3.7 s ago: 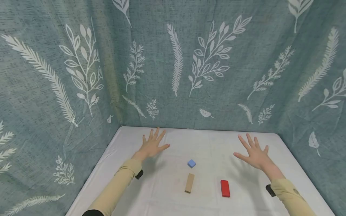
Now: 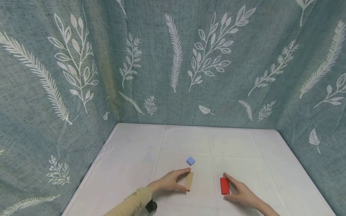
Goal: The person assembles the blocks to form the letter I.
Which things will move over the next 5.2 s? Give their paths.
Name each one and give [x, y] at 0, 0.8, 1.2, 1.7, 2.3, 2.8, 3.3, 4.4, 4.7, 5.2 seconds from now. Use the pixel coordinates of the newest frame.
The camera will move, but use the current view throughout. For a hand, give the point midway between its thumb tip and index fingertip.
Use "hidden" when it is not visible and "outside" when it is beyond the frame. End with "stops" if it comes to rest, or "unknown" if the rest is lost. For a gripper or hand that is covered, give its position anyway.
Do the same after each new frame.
red rectangular block: [225, 186] [225, 185] [224, 186] [225, 185] [223, 181] [221, 177] [221, 176] [214, 176] [213, 177] [211, 181]
long plain wooden block: [189, 181] [189, 181] [189, 181] [189, 182] [189, 182] [189, 182] [190, 176] [190, 169] stops
left hand: [182, 177] [181, 178] [181, 179] [182, 179] [182, 179] [182, 179] [183, 173] [183, 166] stops
right hand: [215, 182] [216, 182] [216, 183] [215, 183] [215, 178] [213, 175] [213, 173] [207, 174] [205, 175] [204, 179]

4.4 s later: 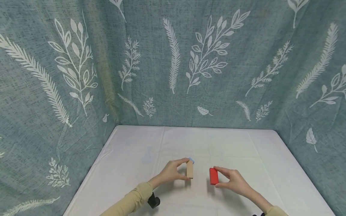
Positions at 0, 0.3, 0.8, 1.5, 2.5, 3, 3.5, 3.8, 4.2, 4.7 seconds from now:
red rectangular block: [214, 176] [212, 177] [211, 181] [209, 188] [207, 192] stops
right hand: [206, 174] [205, 175] [203, 179] [201, 185] [199, 190] stops

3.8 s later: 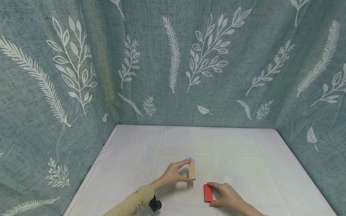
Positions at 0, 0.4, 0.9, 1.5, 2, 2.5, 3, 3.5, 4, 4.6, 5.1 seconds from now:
long plain wooden block: [192, 170] [192, 171] [192, 172] [194, 171] [201, 166] [203, 163] [205, 166] [205, 169] [206, 171] [206, 173] [206, 174]
left hand: [184, 168] [184, 169] [184, 169] [187, 168] [193, 164] [195, 161] [196, 164] [198, 167] [198, 169] [199, 171] unknown

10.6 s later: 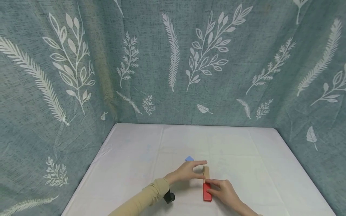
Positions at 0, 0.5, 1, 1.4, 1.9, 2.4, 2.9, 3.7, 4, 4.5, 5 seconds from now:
small blue square block: [189, 159] [189, 159] [189, 159] [189, 159] [189, 159] [189, 159] [189, 159] [188, 160] [189, 157] [189, 149] [194, 142]
left hand: [199, 167] [191, 154] [185, 146] [184, 151] [184, 156] [183, 158] [183, 158] [182, 158] [182, 156] [181, 147] [187, 141]

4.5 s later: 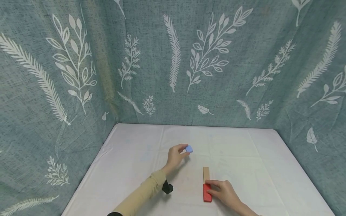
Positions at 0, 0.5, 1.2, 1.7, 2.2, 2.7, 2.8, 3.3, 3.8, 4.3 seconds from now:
small blue square block: [189, 149] [195, 143] [201, 145] [203, 151] [204, 155] [205, 160] stops
left hand: [182, 148] [187, 141] [193, 143] [195, 148] [197, 152] [198, 157] stops

